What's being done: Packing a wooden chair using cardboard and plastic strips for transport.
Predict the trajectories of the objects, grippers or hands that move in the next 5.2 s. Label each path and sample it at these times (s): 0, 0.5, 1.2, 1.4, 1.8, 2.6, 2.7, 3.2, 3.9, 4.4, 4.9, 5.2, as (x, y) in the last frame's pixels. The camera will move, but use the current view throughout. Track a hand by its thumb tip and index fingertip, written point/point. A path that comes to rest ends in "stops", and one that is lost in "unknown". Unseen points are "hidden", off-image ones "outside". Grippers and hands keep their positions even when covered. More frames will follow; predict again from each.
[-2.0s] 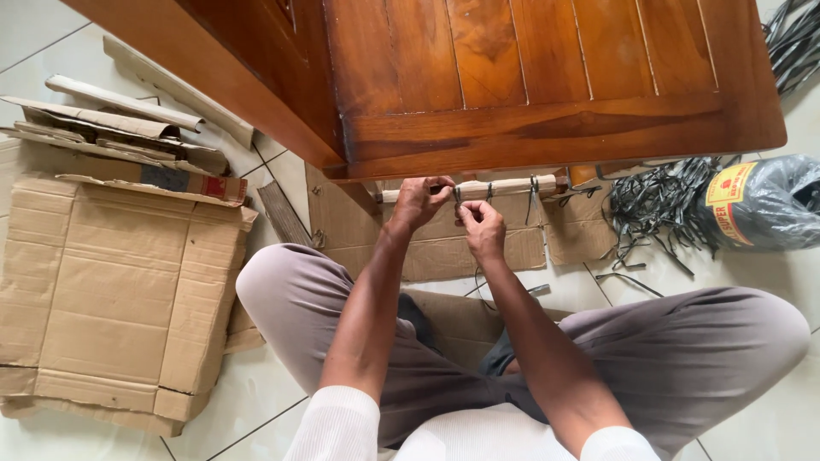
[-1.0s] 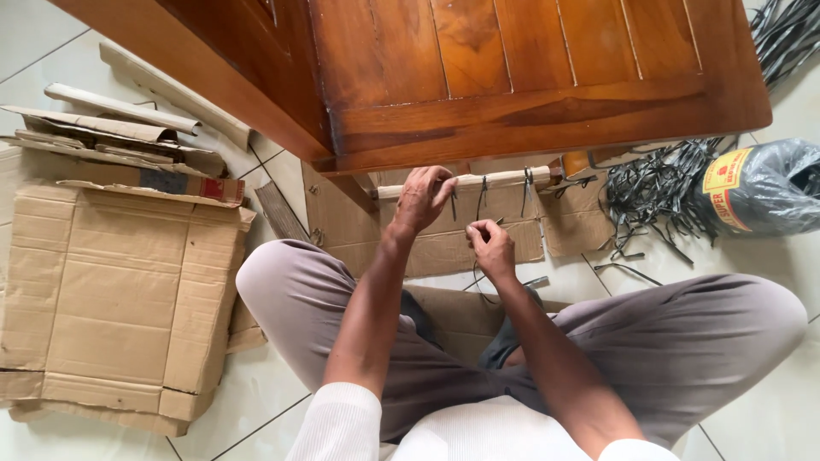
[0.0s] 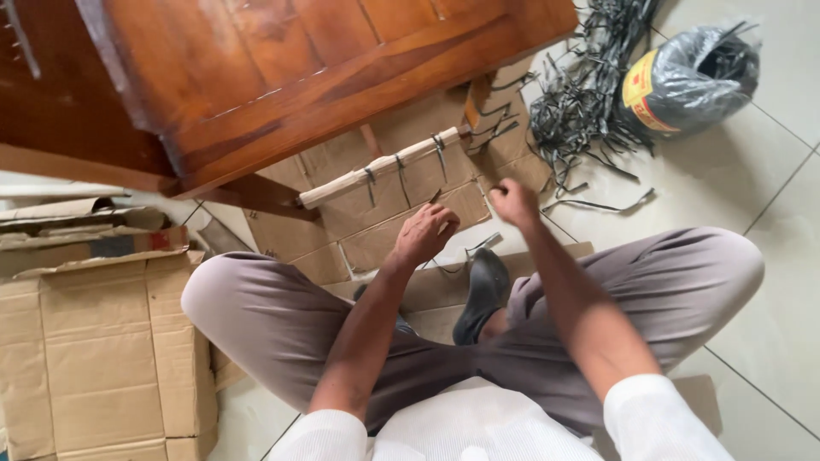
short black plastic strip: hidden (562, 163) (434, 230) (432, 236) (430, 230) (403, 234) (395, 242) (354, 211) (347, 212) (337, 206) (331, 188) (333, 186)
left hand: (455, 225)/(454, 223) (458, 230)/(455, 229) (433, 210)/(431, 215) (432, 212)/(428, 224) (429, 216)/(429, 214) (366, 212)/(368, 205) (338, 196)/(339, 184) (327, 191)/(325, 183) (336, 179)/(333, 182) (326, 182)/(326, 185) (328, 191)/(325, 190) (324, 191)/(323, 189)
right hand: (493, 190)/(499, 187) (549, 173)/(559, 163) (440, 230)/(436, 221) (433, 242)/(432, 238) (439, 235)/(437, 229) (409, 223)/(414, 233) (401, 231)/(406, 240) (361, 211)/(356, 211) (346, 205)/(343, 207) (337, 208)/(333, 213) (327, 171)/(328, 181) (325, 168)/(334, 182)

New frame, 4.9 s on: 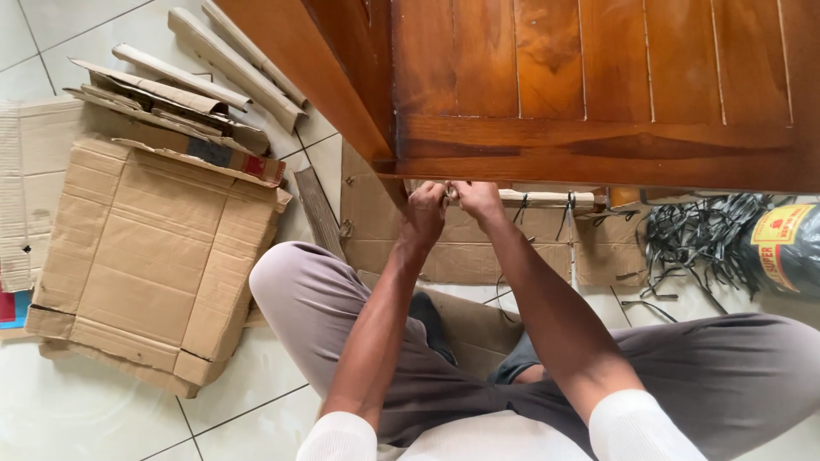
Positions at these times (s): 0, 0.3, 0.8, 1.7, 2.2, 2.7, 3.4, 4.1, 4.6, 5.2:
short black plastic strip: (450, 193) (455, 194) (460, 206) (455, 214) (455, 213) (452, 224) (454, 208) (456, 201) (449, 195) (448, 192)
left hand: (446, 196)/(445, 193) (452, 196)/(452, 195) (456, 190)/(449, 193) (455, 186)/(450, 188) (455, 186)/(449, 187) (457, 185)/(451, 184) (456, 195)/(457, 191) (453, 194)/(452, 190) (440, 184)/(442, 174) (444, 184)/(442, 185)
right hand: (452, 176)/(448, 185) (449, 171)/(452, 188) (473, 202)/(463, 213) (448, 212)/(444, 211) (448, 212)/(445, 210) (449, 225)/(446, 225) (459, 215)/(460, 209) (460, 196)/(465, 196) (460, 195)/(454, 198) (454, 196)/(448, 196)

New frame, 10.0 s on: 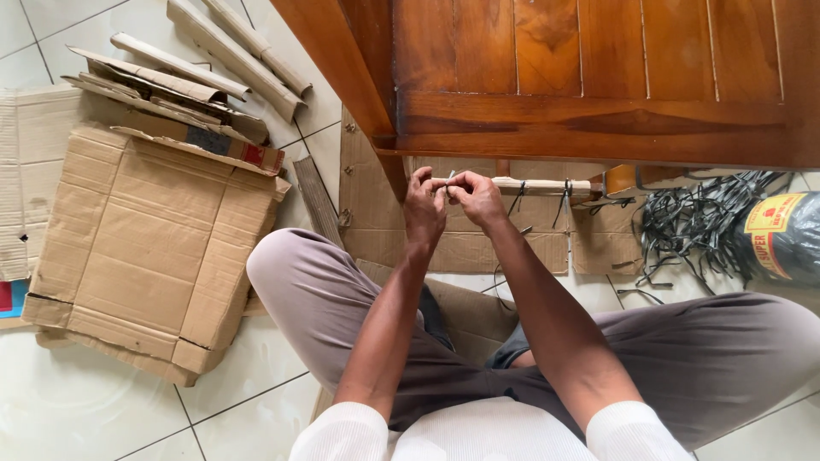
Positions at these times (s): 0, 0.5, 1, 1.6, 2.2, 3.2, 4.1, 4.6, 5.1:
right hand: (451, 188)/(448, 184) (451, 190)/(451, 186) (456, 198)/(457, 199) (454, 205)/(446, 203) (463, 194)/(458, 186) (446, 185)/(446, 184) stops

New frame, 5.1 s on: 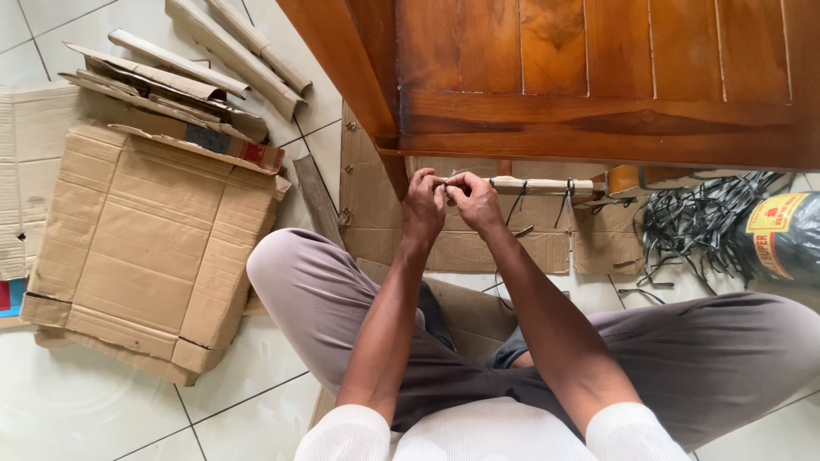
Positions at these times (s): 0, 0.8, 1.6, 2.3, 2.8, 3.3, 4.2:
long black plastic strip: (521, 233) (521, 233) (521, 233) (521, 233) (507, 235) (522, 248) (600, 226)
left hand: (441, 185)/(440, 181) (442, 187)/(441, 182) (443, 185)/(441, 181) (446, 190)/(440, 176) (451, 195)/(444, 179) (463, 197)/(460, 186) (522, 234)/(522, 229)
right hand: (449, 186)/(448, 184) (448, 187)/(448, 183) (456, 203)/(458, 204) (476, 242)/(478, 235) (485, 259)/(492, 245) (535, 216)/(538, 220) (628, 203)/(627, 199)

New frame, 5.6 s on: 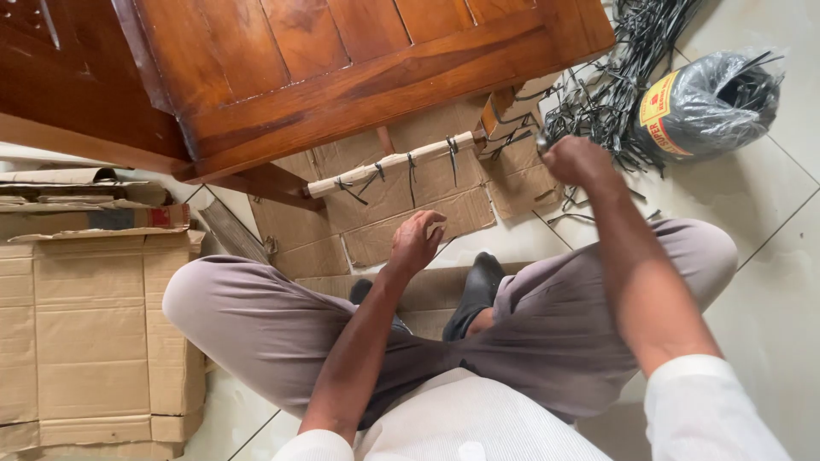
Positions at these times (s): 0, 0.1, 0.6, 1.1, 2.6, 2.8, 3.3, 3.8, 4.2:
left hand: (443, 229)/(443, 221) (440, 226)/(440, 218) (323, 200)/(311, 193) (460, 204)/(463, 189) (462, 277)/(457, 239) (461, 277)/(457, 240) (457, 271)/(452, 241) (424, 198)/(417, 182) (215, 158)/(172, 161)
right hand: (545, 157)/(552, 170) (566, 144)/(572, 146) (569, 85)/(572, 79) (545, 109)/(557, 123) (516, 113)/(515, 99) (516, 114)/(513, 102) (583, 185)/(584, 186) (567, 89)/(563, 88) (545, 101)/(587, 58)

